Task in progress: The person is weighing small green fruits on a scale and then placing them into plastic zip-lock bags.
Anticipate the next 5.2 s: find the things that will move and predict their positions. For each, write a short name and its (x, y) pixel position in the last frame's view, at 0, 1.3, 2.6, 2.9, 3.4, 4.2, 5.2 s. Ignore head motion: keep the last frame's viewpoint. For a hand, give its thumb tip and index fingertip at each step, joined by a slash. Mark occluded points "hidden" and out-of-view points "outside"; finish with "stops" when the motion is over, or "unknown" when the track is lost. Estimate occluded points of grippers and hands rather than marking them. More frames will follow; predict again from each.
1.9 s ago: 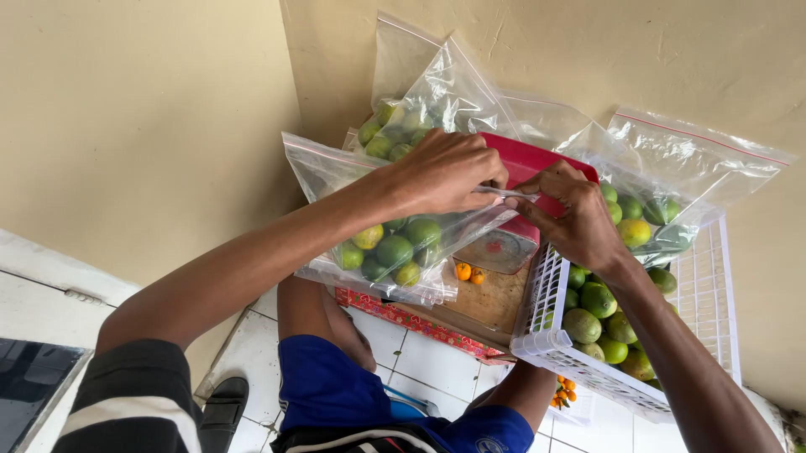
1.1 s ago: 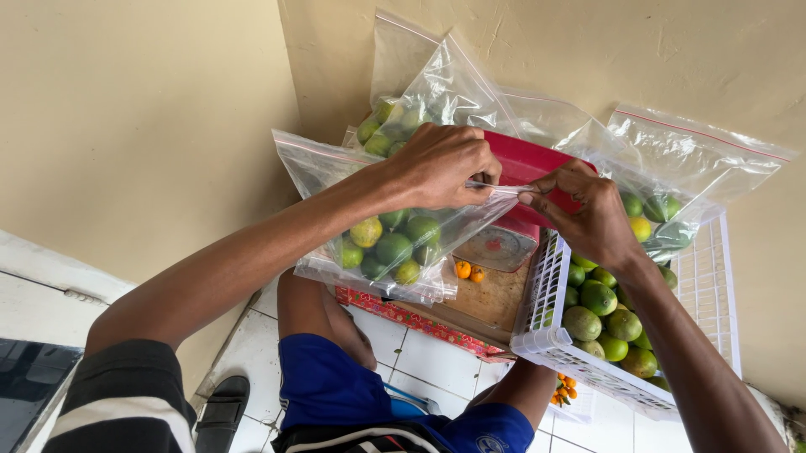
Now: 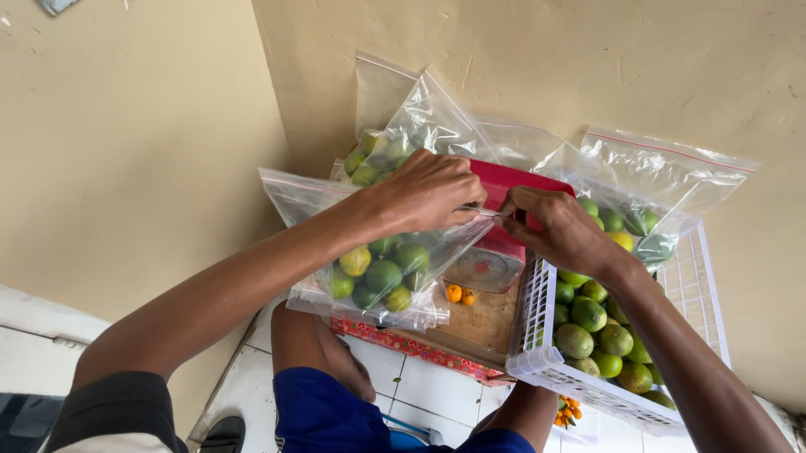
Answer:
zip-lock bag of green and yellow fruits: (375, 252) (374, 253) (383, 253) (385, 246) (375, 245) (357, 236) (542, 275)
left hand: (468, 209)/(463, 205) (423, 212)/(415, 214) (316, 199)/(296, 203) (280, 173)/(287, 182) (275, 159)/(284, 182) (258, 158)/(236, 158) (444, 413)/(431, 263)
right hand: (508, 228)/(508, 223) (497, 233)/(497, 238) (511, 234)/(510, 234) (510, 232)/(509, 224) (417, 250)/(427, 172) (397, 190)/(411, 196) (679, 199)/(710, 187)

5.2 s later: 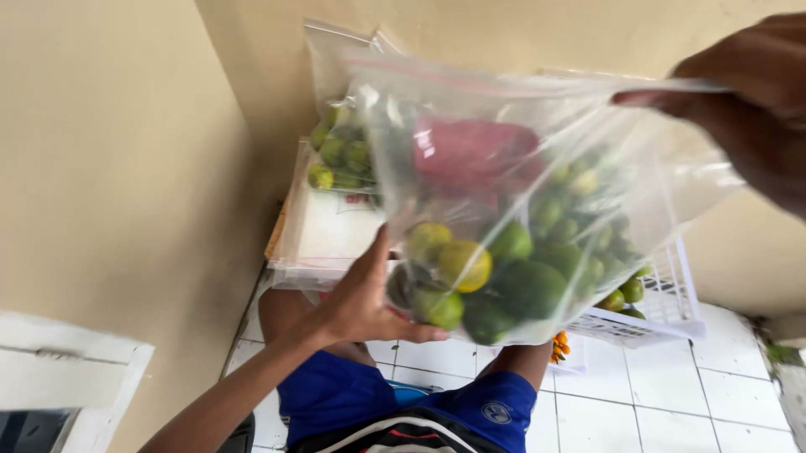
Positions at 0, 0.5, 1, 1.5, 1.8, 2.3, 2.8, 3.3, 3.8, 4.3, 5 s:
zip-lock bag of green and yellow fruits: (516, 208) (709, 155) (700, 161) (663, 169) (655, 170) (628, 162) (618, 177) stops
left hand: (442, 339)/(410, 205) (637, 247)/(620, 134) (644, 238)/(617, 153) (629, 238)/(594, 166) (626, 225)/(604, 165) (626, 209)/(589, 147) (630, 247)/(619, 186) (372, 287)/(379, 278) (363, 296)/(366, 271) (355, 278)/(364, 260) (351, 206)/(366, 162)
right hand: (630, 110)/(657, 95) outside outside (755, 75)/(789, 103) (742, 83)/(773, 111) (674, 85)/(707, 74) (701, 119)/(704, 95) (633, 251)/(632, 240) (565, 265)/(566, 258) (412, 305)/(420, 290) (373, 273)/(364, 255)

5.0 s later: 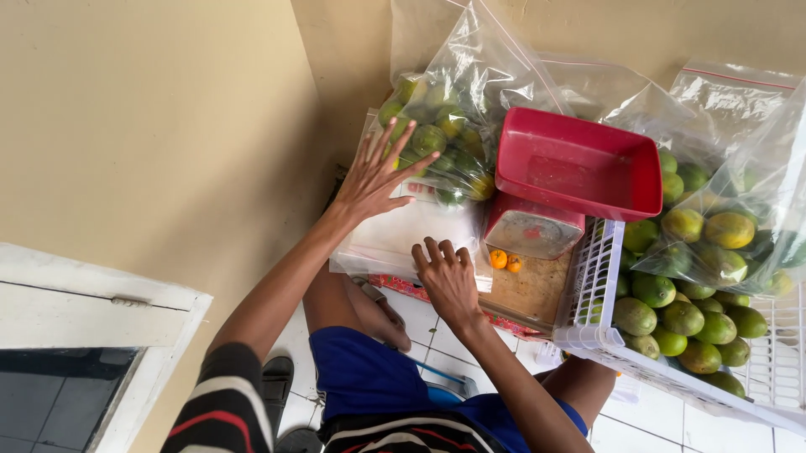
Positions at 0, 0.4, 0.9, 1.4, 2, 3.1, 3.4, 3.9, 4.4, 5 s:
empty clear zip-lock bag: (409, 226) (409, 226) (409, 226) (416, 232) (411, 252) (410, 349) (431, 377) (502, 422) (416, 271) (384, 195)
left hand: (413, 195)/(438, 153) (423, 177)/(467, 168) (430, 163)/(480, 176) (434, 169)/(480, 173) (423, 145)/(478, 170) (416, 145)/(481, 168) (440, 190)/(484, 166) (433, 219)/(436, 167) (371, 300)/(347, 224) (299, 169)/(325, 188)
right hand: (426, 270)/(419, 251) (428, 270)/(410, 246) (429, 271)/(407, 246) (434, 281)/(416, 255) (456, 314)/(420, 277) outside/(414, 423) outside/(504, 440) (551, 330)/(542, 313) (416, 166)/(408, 150) (466, 85)/(424, 51)

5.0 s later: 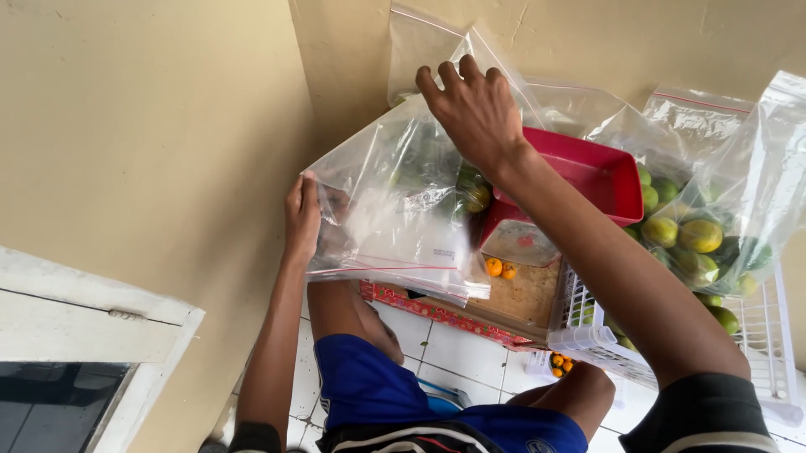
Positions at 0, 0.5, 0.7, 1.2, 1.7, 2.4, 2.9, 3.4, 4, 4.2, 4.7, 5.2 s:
empty clear zip-lock bag: (393, 201) (412, 197) (423, 211) (419, 208) (420, 194) (417, 204) (413, 214) (375, 253) (378, 251) (381, 249) (384, 250) (386, 254)
left hand: (310, 177)/(335, 196) (341, 166)/(357, 173) (357, 172)/(374, 175) (368, 180)/(357, 162) (370, 140)/(356, 122) (405, 214)/(406, 193) (409, 218)/(410, 197) (391, 244)/(376, 210) (375, 201)/(372, 184) (369, 189)/(371, 182) (366, 180)/(371, 179) (368, 176)/(379, 165)
right hand: (469, 101)/(433, 70) (464, 121)/(449, 73) (467, 118)/(457, 66) (408, 264)/(420, 249) (419, 294)/(427, 256) (415, 294)/(424, 257) (415, 295)/(423, 260) (414, 280)/(410, 254) (406, 250)/(407, 225) (410, 248)/(410, 224) (425, 254)/(433, 229) (436, 248)/(440, 227)

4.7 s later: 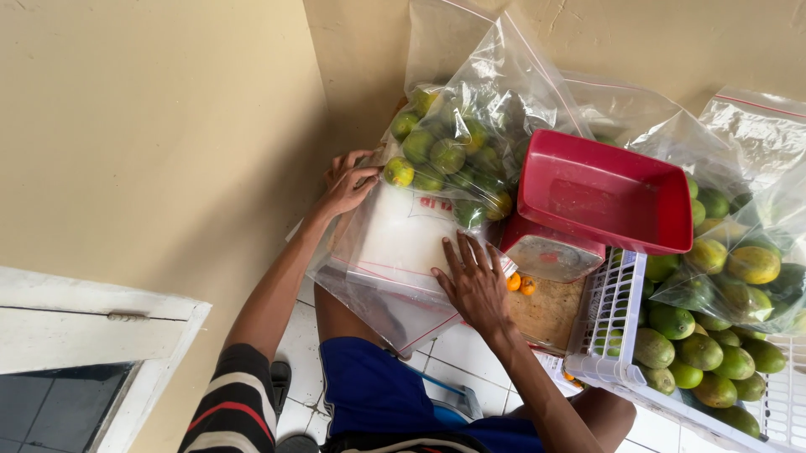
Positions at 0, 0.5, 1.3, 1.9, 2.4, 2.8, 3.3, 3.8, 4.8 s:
empty clear zip-lock bag: (390, 258) (392, 262) (391, 259) (395, 256) (397, 251) stops
zip-lock bag of green fruits: (469, 132) (469, 132) (469, 132) (469, 132) (469, 131) (468, 124) (474, 120) (490, 96) (480, 123)
left hand: (375, 179)/(380, 178) (378, 174)/(390, 163) (370, 205)/(369, 182) (427, 224)/(409, 193) (450, 237)/(416, 182) (448, 234)/(424, 204) (453, 234)/(412, 178) (469, 225)/(436, 168) (433, 236)/(427, 207)
right hand: (434, 270)/(444, 242) (446, 263)/(452, 238) (437, 296)/(451, 270) (541, 89)/(567, 62) (561, 70)/(570, 72) (561, 43)/(563, 46) (562, 49)/(573, 39) (600, 4)/outside (583, 93)/(600, 22)

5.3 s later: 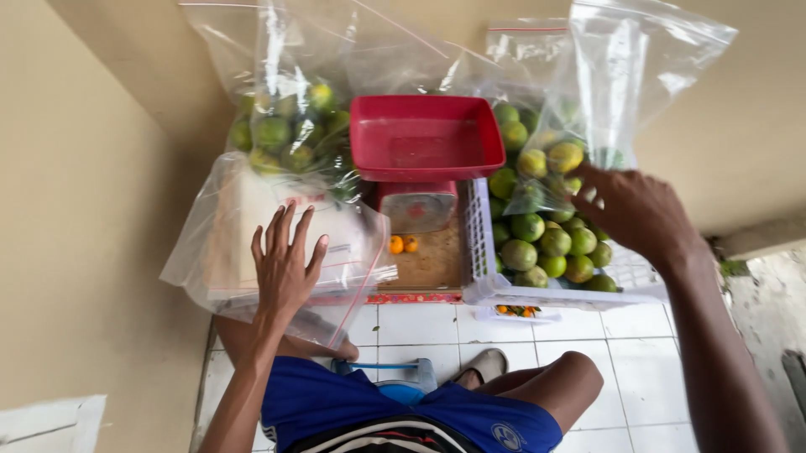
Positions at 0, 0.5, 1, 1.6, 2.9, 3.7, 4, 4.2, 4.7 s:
handful of green citrus fruits: hidden hidden (574, 243) (607, 230) (587, 235) (593, 228) (594, 230) (605, 236) (587, 236)
left hand: (323, 239)/(312, 210) (483, 257)/(482, 240) (534, 262)/(507, 252) (575, 245)/(569, 196) (580, 244)/(557, 208) (567, 238)/(564, 200) (554, 242)/(560, 193) (568, 242)/(558, 195) (559, 208)/(556, 192)
right hand: (572, 196)/(569, 180) (571, 254)/(580, 234) (554, 263)/(570, 226) (640, 230)/(601, 219) (615, 224)/(580, 229) (589, 220)/(608, 220) (581, 228)/(613, 220) (580, 241)/(623, 224) (599, 231)/(589, 230)

